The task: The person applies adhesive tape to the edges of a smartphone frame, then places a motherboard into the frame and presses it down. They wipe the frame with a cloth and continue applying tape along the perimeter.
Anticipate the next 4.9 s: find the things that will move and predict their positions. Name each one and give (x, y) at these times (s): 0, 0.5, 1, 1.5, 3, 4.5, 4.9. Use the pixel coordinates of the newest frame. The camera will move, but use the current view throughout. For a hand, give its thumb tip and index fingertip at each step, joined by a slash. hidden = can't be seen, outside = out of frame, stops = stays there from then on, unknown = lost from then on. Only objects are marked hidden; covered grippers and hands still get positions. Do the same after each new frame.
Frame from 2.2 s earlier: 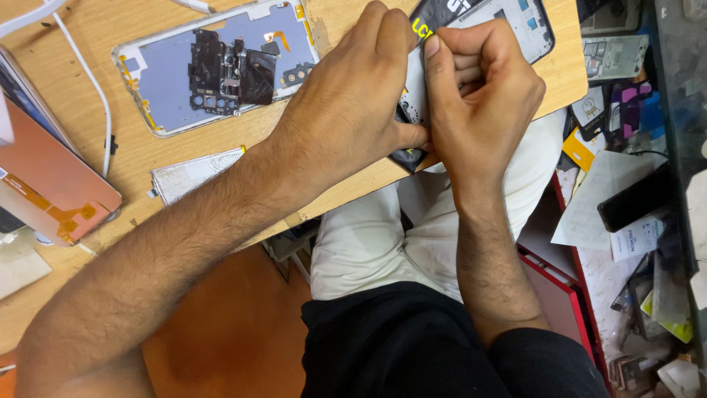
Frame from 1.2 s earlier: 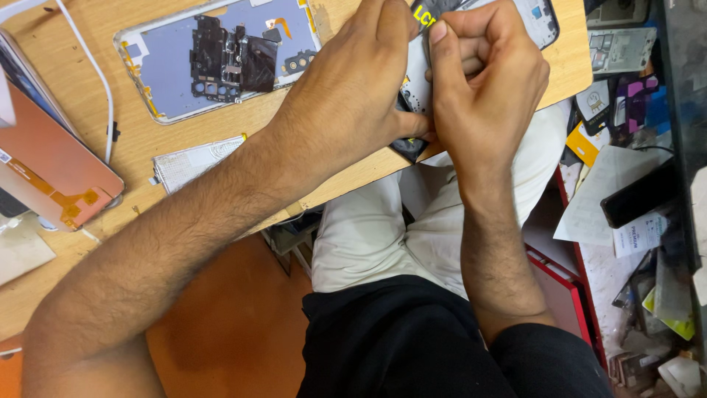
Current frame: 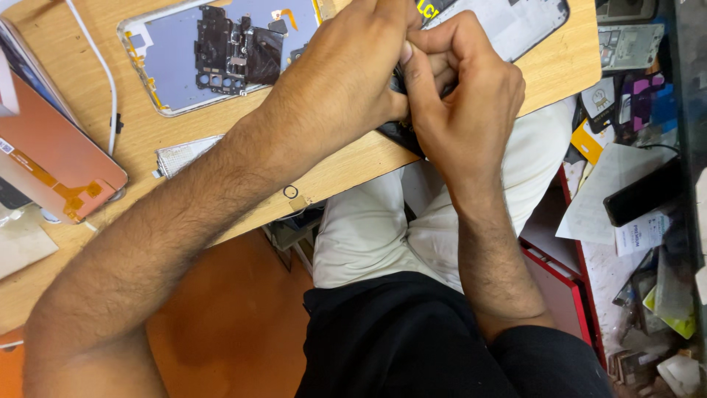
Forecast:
grey smartphone mid-frame: (484, 27) (478, 27) (481, 25) (479, 34) (498, 33) (499, 38) (499, 41)
left hand: (411, 91)/(409, 3) (415, 103)/(405, 10) (409, 95)/(408, 14) (430, 122)/outside (427, 119)/(399, 23) stops
right hand: (408, 44)/(422, 58) (417, 38)/(425, 53) (407, 47)/(419, 55) (470, 26)/outside (424, 43)/(423, 24) (415, 57)/(420, 37) (425, 58)/(423, 34)

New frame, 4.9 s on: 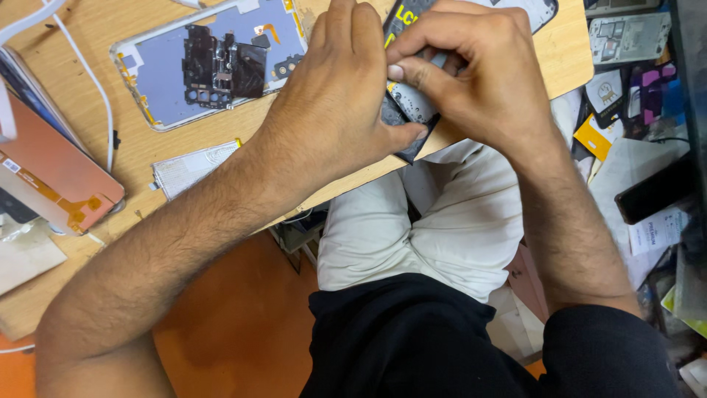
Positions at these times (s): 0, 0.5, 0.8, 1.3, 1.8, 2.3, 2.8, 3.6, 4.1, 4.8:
grey smartphone mid-frame: (473, 49) (470, 52) (472, 39) (469, 37) (465, 37) (463, 39) (460, 42) (460, 44) (465, 38) (461, 23)
left hand: (411, 131)/(372, 40) (409, 132)/(372, 42) (410, 133)/(370, 36) (410, 137)/(368, 36) (407, 133)/(370, 35) (406, 134)/(377, 31) (400, 132)/(374, 35) (401, 126)/(374, 26) (400, 112)/(380, 8) (416, 124)/(375, 11)
right hand: (398, 71)/(392, 49) (395, 73)/(399, 57) (397, 71)/(396, 53) (447, 17)/outside (426, 28)/(436, 13) (421, 29)/(428, 23) (418, 20)/(428, 26) (415, 16)/(424, 22) (404, 19)/(411, 22) (458, 7)/outside

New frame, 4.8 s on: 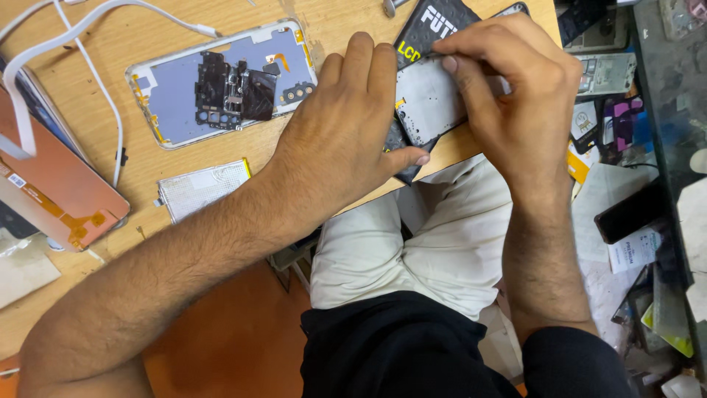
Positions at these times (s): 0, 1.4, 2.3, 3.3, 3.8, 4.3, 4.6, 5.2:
left hand: (418, 162)/(384, 59) (415, 155)/(382, 64) (415, 154)/(381, 64) (418, 155)/(389, 74) (416, 159)/(387, 75) stops
right hand: (461, 60)/(453, 51) (449, 46)/(431, 46) (451, 55)/(435, 52) (444, 61)/(432, 61) (453, 53)/(437, 52) (456, 51)/(440, 50) (449, 52)/(438, 49) (439, 60)/(430, 57)

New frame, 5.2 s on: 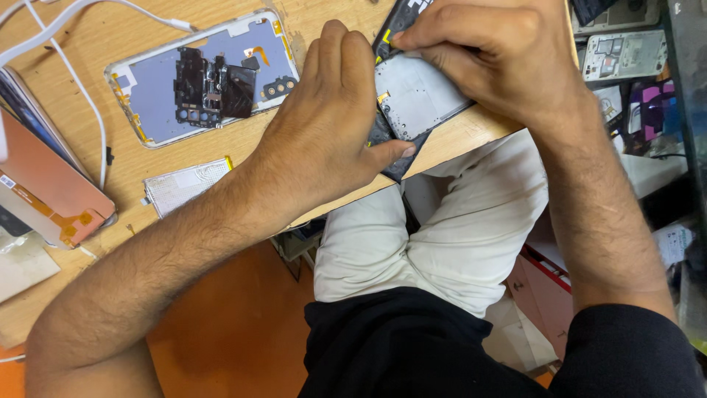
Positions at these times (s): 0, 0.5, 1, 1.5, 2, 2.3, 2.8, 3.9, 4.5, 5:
grey smartphone mid-frame: (451, 73) (464, 71) (458, 71) (463, 70) (461, 67) (451, 75) (465, 82) (444, 87) stops
small flat metal blade: hidden outside outside (575, 14) outside outside outside outside hidden hidden
left hand: (403, 148)/(366, 63) (400, 157)/(359, 66) (402, 154)/(361, 77) (403, 152)/(362, 71) (401, 147)/(363, 65) (399, 147)/(359, 60) (377, 167)/(364, 61) (409, 185)/(417, 167) stops
right hand: (424, 43)/(414, 41) outside outside (593, 26)/(582, 24) outside (440, 140)/(432, 68) (467, 126)/(463, 96) (448, 66)/(444, 42) (435, 60)/(433, 38) (450, 58)/(439, 31)

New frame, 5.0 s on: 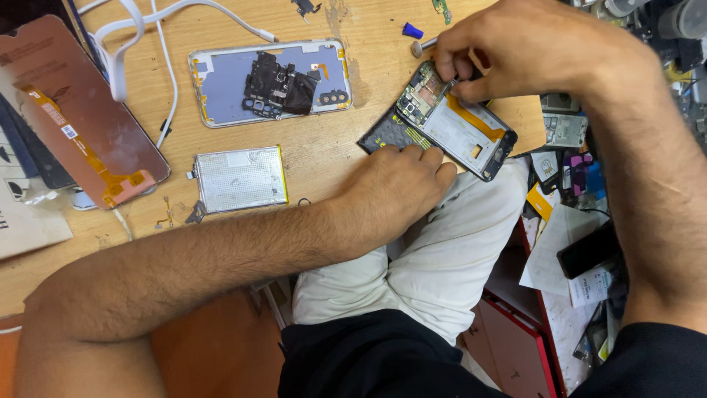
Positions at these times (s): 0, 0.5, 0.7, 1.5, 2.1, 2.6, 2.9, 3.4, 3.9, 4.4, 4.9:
green phone motherboard: (423, 94) (423, 94) (423, 94) (425, 96) (422, 90) (421, 88) (418, 90) (426, 93) (489, 24) outside (252, 77)
left hand: (421, 194)/(429, 179) (421, 193)/(428, 179) (420, 194)/(429, 179) (422, 193)/(429, 179) (421, 190)/(429, 175) (420, 190)/(429, 172) (422, 188)/(428, 169) (421, 189)/(429, 171) (420, 192)/(429, 174) (418, 195)/(426, 176) (432, 184)/(437, 168)
right hand: (464, 98)/(457, 78) (449, 80)/(446, 69) (445, 77)/(443, 64) (443, 77)/(444, 68) (447, 74)/(436, 45) (438, 81)/(422, 41) (439, 107)/(414, 61) (444, 107)/(414, 72) (485, 33)/(500, 23) (514, 9)/outside (271, 85)/(254, 43)

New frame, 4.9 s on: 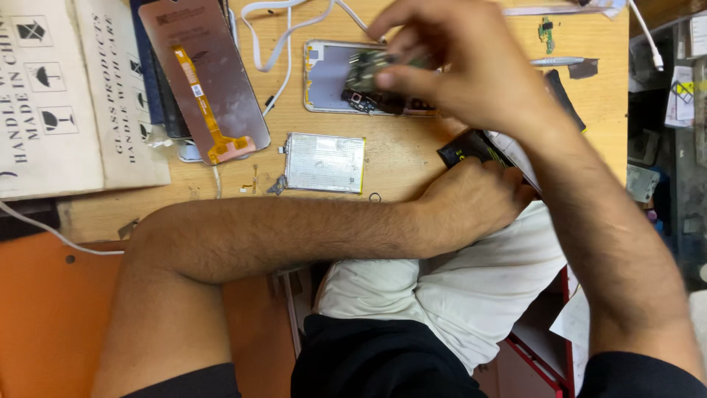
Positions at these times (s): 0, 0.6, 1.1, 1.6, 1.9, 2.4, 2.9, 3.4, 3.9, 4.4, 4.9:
grey smartphone mid-frame: (517, 149) (517, 149) (517, 149) (517, 149) (517, 149) (517, 149) (517, 149) (517, 149) (517, 149) (506, 135) (687, 137)
green phone motherboard: (381, 70) (306, 74) stops
black motherboard cover plate: (376, 97) (376, 97) (379, 82) (403, 79) (427, 83) (428, 22) (331, 39) outside (310, 66) stops
left hand: (495, 205)/(503, 191) (491, 198)/(504, 185) (497, 198)/(514, 181) (495, 198)/(507, 184) (495, 199)/(507, 187) (494, 203)/(500, 192) (498, 199)/(499, 192) (504, 202)/(505, 194) (477, 199)/(483, 189) (471, 209)/(485, 190) (458, 240)/(493, 199)
right hand: (391, 80)/(389, 40) (346, 76)/(345, 47) (373, 98)/(347, 52) (430, 72)/(435, 67) (448, 85)/(470, 96) (456, 29)/outside (360, 23)/(361, 5) outside outside (519, 185)/(548, 131) outside

